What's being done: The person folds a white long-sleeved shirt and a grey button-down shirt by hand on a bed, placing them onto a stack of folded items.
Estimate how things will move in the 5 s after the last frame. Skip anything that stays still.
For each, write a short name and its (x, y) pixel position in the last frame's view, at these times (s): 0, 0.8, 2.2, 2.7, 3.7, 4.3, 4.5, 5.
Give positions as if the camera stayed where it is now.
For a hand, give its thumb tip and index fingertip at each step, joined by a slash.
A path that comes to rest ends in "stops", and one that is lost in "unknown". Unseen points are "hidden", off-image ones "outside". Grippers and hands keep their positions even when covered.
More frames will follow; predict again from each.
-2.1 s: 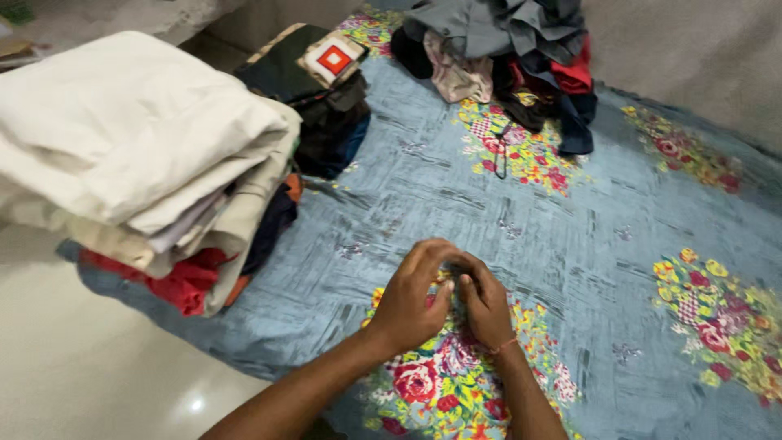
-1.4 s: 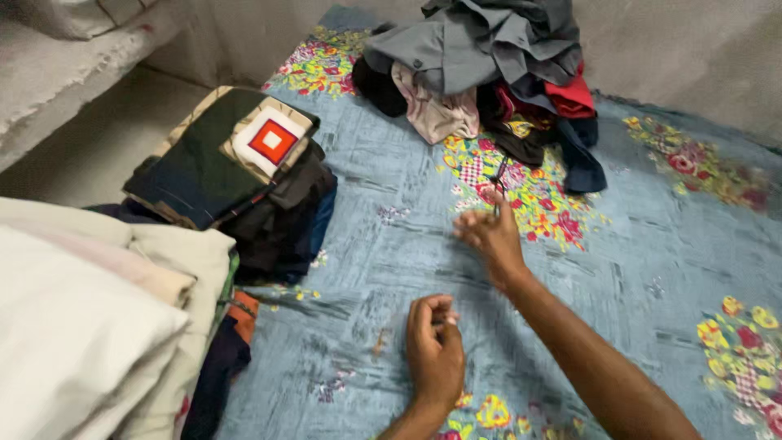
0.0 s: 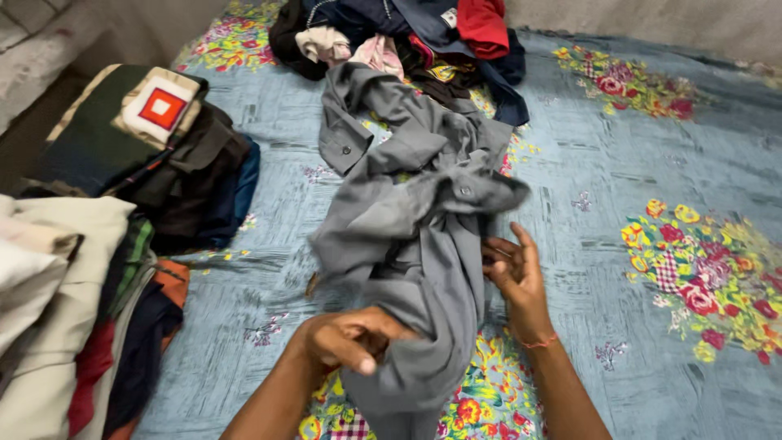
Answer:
grey button-down shirt: (415, 220) (427, 221) (453, 246) (467, 246) (421, 261) (430, 291) (449, 293) (583, 314)
left hand: (360, 360)/(415, 339) (411, 298)/(436, 289) (432, 345)/(431, 342) (441, 379)/(458, 291) (443, 361)/(468, 310) (422, 310)/(429, 294) (359, 251)/(356, 244) unknown
right hand: (497, 265)/(511, 231) (488, 257)/(502, 231) (508, 258)/(550, 220) (514, 279)/(529, 254) (515, 285)/(500, 260) (506, 230)/(498, 209) (631, 215)/(629, 208) outside

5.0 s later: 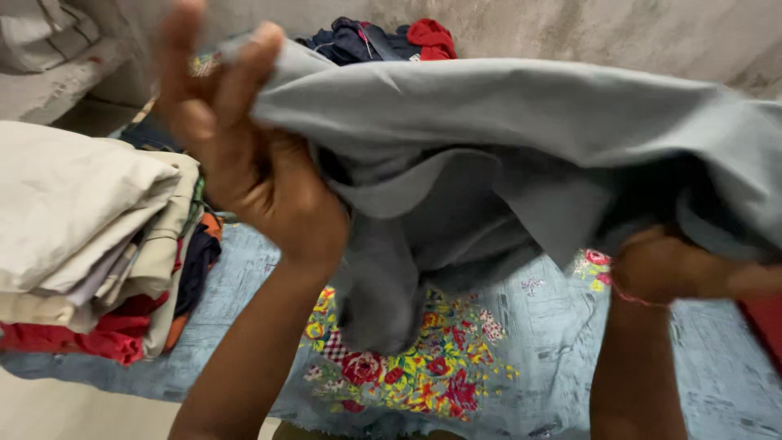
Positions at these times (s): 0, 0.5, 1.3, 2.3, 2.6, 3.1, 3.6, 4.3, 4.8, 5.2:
grey button-down shirt: (470, 171) (463, 163) (425, 251) (425, 251) (415, 258) (420, 264) (417, 268) (416, 266) (410, 264) (407, 264)
right hand: (621, 106)/(652, 85) (555, 46)/(608, 0) (496, 360)/(509, 332) (514, 363)/(519, 338) (517, 373)/(532, 377) (512, 371)/(529, 356) (540, 346)/(544, 346) (565, 349)/(570, 353) (534, 352)/(535, 346) (532, 336)/(537, 332)

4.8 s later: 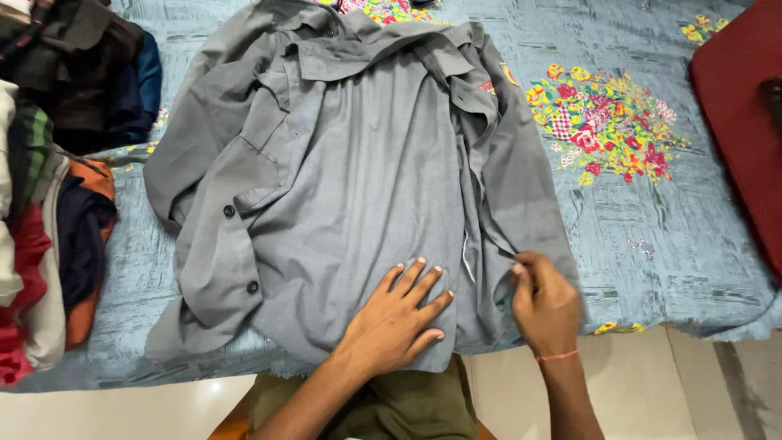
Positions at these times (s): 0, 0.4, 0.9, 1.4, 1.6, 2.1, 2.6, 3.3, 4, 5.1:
grey button-down shirt: (363, 183) (362, 181) (374, 189) (356, 195) (357, 204) (360, 208) (365, 192) (377, 165) (382, 185) (385, 153)
left hand: (441, 337)/(448, 295) (441, 339)/(448, 295) (442, 338)/(450, 297) (283, 269)/(259, 237) (234, 252)/(183, 210) (375, 349)/(376, 307) (347, 203)/(332, 193) (305, 100)/(291, 76) (364, 174)/(359, 130) (404, 8)/outside
right hand: (512, 268)/(513, 262) (510, 250)/(515, 245) (629, 163)/(636, 165) (416, 252)/(413, 234) (378, 221)/(376, 206) (376, 224)/(372, 204) (371, 146)/(371, 129) outside (416, 166)/(416, 154) outside

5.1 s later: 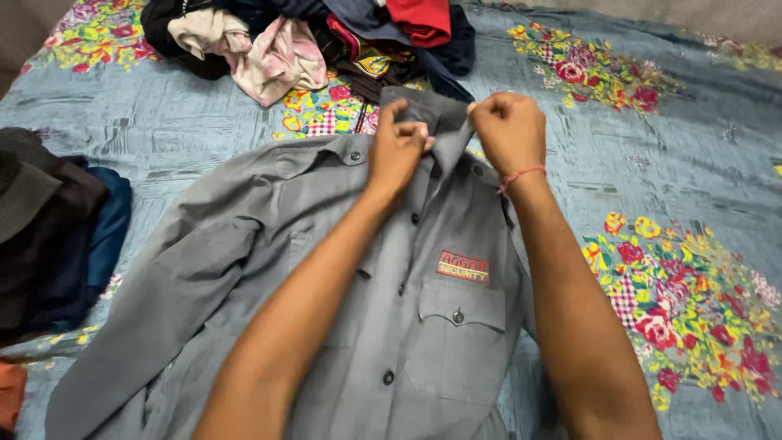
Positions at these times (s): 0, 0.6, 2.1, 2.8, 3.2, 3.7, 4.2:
grey button-down shirt: (379, 318) (375, 318) (374, 300) (382, 331) (385, 331) (383, 340) (372, 333)
left hand: (420, 133)/(407, 110) (405, 193)/(392, 178) (402, 178)/(397, 176) (401, 217)/(400, 193) (397, 232)/(400, 219) (399, 236)/(404, 222) (401, 242)/(403, 228)
right hand: (475, 113)/(476, 119) (407, 212)/(417, 196) (461, 191)/(476, 179) (409, 199)/(433, 180) (441, 173)/(450, 192) (444, 171)/(458, 170) (416, 248)/(421, 246)

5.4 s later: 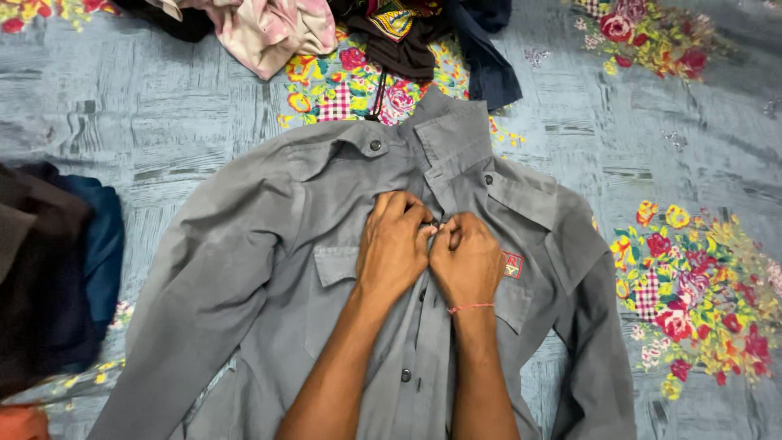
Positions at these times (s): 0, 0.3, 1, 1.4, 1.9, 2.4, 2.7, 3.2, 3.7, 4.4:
right hand: (445, 228)/(452, 227) (437, 234)/(456, 208) (461, 225)/(466, 221) (429, 238)/(447, 226) (432, 239)/(445, 218) (447, 229)/(453, 215) (442, 229)/(451, 213) (442, 226)/(447, 211) (433, 234)/(443, 212) (434, 227)/(437, 215)

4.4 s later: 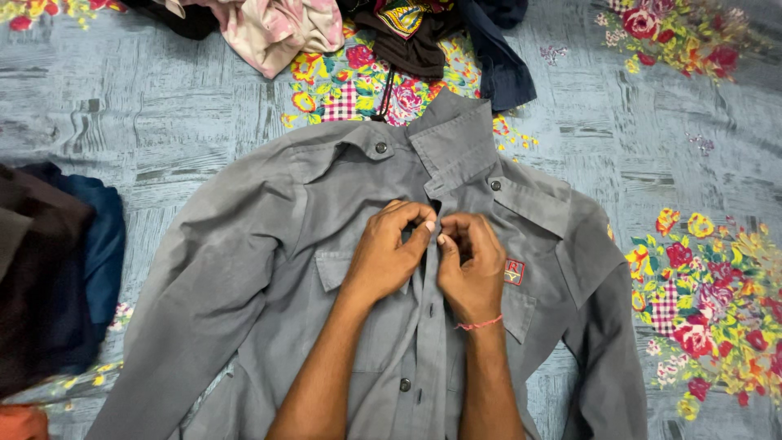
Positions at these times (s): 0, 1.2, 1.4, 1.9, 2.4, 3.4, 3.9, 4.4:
left hand: (430, 224)/(430, 219) (428, 221)/(425, 214) (429, 219)/(422, 210) (439, 222)/(434, 209) (431, 221)/(435, 206) (432, 221)/(432, 210) (437, 213)/(427, 199) (437, 217)/(437, 195)
right hand: (442, 235)/(446, 223) (435, 231)/(445, 222) (440, 231)/(449, 222) (439, 233)/(442, 215) (439, 233)/(446, 219) (436, 232)/(442, 224) (453, 214)/(450, 204) (454, 213)/(454, 205)

